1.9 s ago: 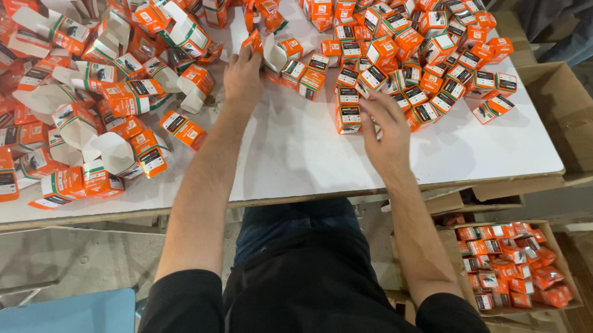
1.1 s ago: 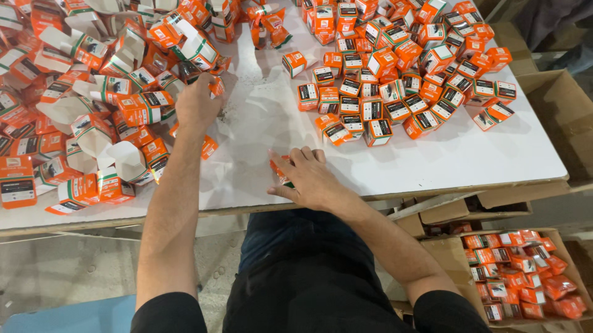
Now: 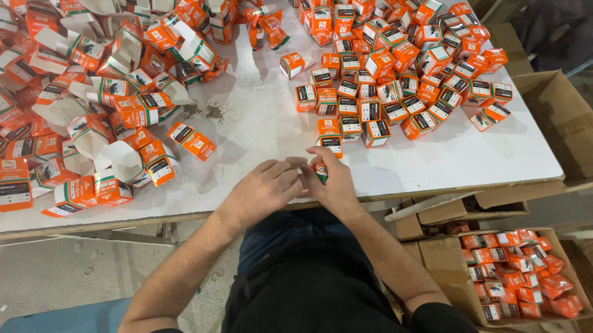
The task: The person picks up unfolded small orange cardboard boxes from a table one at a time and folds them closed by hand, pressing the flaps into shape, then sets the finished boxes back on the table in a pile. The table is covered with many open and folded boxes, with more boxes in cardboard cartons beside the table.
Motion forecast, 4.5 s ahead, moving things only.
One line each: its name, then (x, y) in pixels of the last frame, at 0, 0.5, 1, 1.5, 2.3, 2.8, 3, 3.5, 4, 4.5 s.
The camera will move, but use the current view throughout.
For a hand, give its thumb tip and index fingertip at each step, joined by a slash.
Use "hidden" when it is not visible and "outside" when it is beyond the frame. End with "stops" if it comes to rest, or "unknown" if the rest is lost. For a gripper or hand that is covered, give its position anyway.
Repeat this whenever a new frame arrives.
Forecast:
small orange cardboard box: hidden (295, 177) (295, 173) (297, 169) (299, 170) (301, 171) (301, 169) (299, 173) (298, 174) (379, 87)
orange and green plastic packet: (320, 171) (314, 170) (312, 178) (301, 165) (300, 169) hidden hidden hidden hidden hidden
left hand: (289, 195)/(291, 187) (299, 195)/(283, 183) (301, 190)/(292, 158) (300, 188)/(296, 161) (301, 184)/(284, 163) (298, 190)/(299, 171) (296, 188)/(298, 174) (294, 189)/(284, 173) (294, 190)/(293, 184) (267, 119)/(259, 100)
right hand: (304, 167)/(311, 149) (301, 168)/(303, 158) (312, 187)/(314, 165) (307, 192)/(295, 176) (304, 183)/(305, 166) (306, 186)/(305, 162) (307, 178)/(302, 167) (305, 185)/(298, 168) (306, 188)/(297, 174) (388, 101)/(398, 79)

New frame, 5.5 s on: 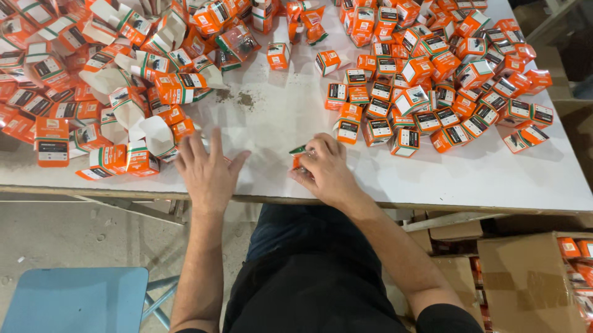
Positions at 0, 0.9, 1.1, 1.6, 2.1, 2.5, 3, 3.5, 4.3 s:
orange and green plastic packet: (300, 159) (339, 171) (349, 174) (353, 177) (357, 179) (321, 150) (327, 161) (321, 169) hidden
left hand: (246, 153)/(216, 128) (316, 176)/(315, 154) (315, 181)/(300, 150) (314, 194)/(306, 181) (321, 185)/(321, 156) (326, 182)/(312, 145) (324, 185)/(323, 154) (317, 184)/(313, 158) (317, 187)/(314, 177)
right hand: (294, 176)/(303, 164) (337, 169)/(334, 152) (340, 169)/(341, 151) (333, 160)/(338, 151) (345, 190)/(364, 160) (327, 177)/(314, 155) (327, 176)/(324, 167) (319, 186)/(323, 162) (327, 175)/(333, 158)

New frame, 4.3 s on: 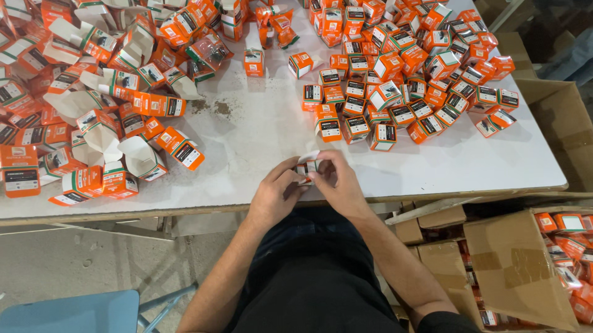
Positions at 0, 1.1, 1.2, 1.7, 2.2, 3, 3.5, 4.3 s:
small orange cardboard box: (309, 171) (302, 129) (302, 129) (302, 129) (302, 129) (345, 100) (370, 102) (388, 101)
small orange cardboard box: (327, 123) hidden hidden (329, 120) (337, 149) (267, 164) stops
heap of closed orange boxes: (411, 76) (411, 76) (411, 76) (411, 76) (416, 73) (439, 84) (455, 84) (463, 85)
left hand: (303, 189)/(299, 179) (296, 184)/(293, 166) (293, 185)/(291, 166) (345, 157)/(346, 136) (335, 164)/(340, 140) (270, 175)/(266, 147) stops
right hand: (312, 175)/(317, 158) (291, 146)/(284, 109) (293, 121)/(286, 97) (300, 88)/(294, 71) (286, 114)/(280, 90) (331, 96)/(341, 82) (358, 99)/(366, 85) (423, 123)/(475, 93)

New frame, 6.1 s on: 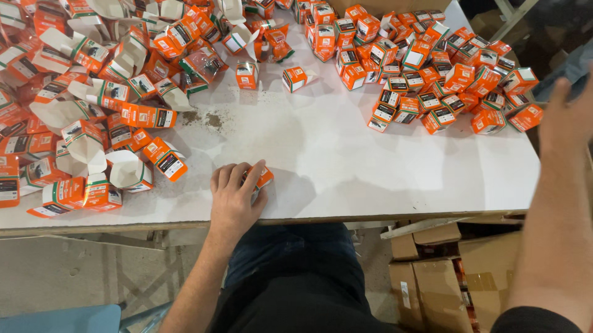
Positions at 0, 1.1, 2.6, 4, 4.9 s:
small orange cardboard box: (260, 178) (251, 171) (294, 185) (297, 182) (302, 181)
orange and green plastic packet: (278, 43) (296, 78) (313, 174) (293, 186) hidden
left hand: (262, 190)/(264, 162) (261, 184)/(242, 167) (295, 202)/(278, 185) (303, 197)/(295, 168) (298, 201)/(300, 182)
right hand: (542, 79)/(564, 62) (291, 84)/(291, 65) (304, 175)/(309, 160) (302, 176)/(300, 169) (316, 191)/(317, 173)

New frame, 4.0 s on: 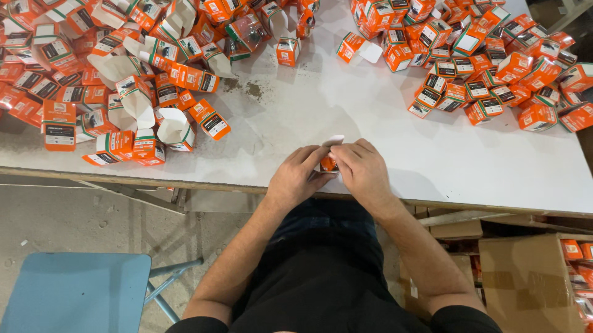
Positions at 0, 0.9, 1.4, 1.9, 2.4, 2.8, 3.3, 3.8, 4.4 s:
small orange cardboard box: (329, 161) (333, 161) (335, 161) (336, 168) (369, 148) (419, 119) stops
small orange cardboard box: (288, 51) (288, 51) (288, 51) (288, 51) (288, 51) (288, 51) (288, 51) (338, 89) (338, 165)
orange and green plastic packet: (246, 32) (246, 32) (246, 32) (246, 32) (246, 32) (252, 35) (317, 171) (351, 179) (359, 170)
left hand: (332, 177)/(328, 147) (327, 180)/(331, 162) (331, 180)/(330, 162) (333, 181)/(326, 158) (305, 117)/(307, 102) (273, 50)/(271, 44) (319, 88)/(326, 72) (339, 82)/(343, 78) (339, 178)/(326, 164)
right hand: (334, 156)/(333, 149) (345, 173)/(349, 154) (341, 167)/(344, 154) (338, 176)/(339, 163) (372, 167)/(376, 148) (370, 178)/(374, 164) (313, 174)/(326, 154) (348, 165)/(340, 160) (354, 162)/(361, 155)

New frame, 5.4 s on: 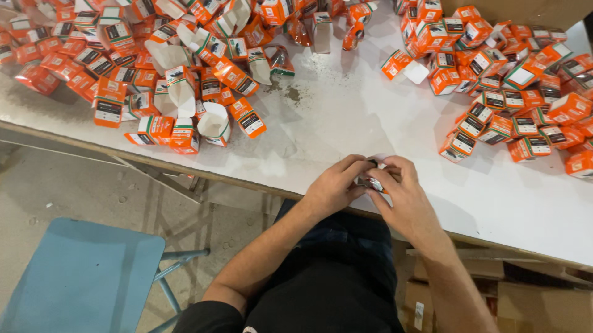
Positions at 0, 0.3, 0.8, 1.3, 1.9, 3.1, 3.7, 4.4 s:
small orange cardboard box: (372, 177) (367, 175) (368, 173) (371, 175) (363, 178) (369, 185) (369, 186) (441, 135)
left hand: (367, 191)/(372, 165) (370, 191)/(375, 160) (366, 191)/(368, 166) (364, 190)/(363, 177) (362, 191)/(354, 171) (360, 192)/(361, 184) (357, 197)/(357, 190) (305, 60)/(307, 39)
right hand: (368, 191)/(376, 170) (374, 183)/(376, 169) (371, 189)/(374, 173) (379, 177)/(381, 158) (368, 191)/(363, 172) (374, 196)/(367, 177) (372, 200)/(367, 185) (414, 158)/(421, 138)

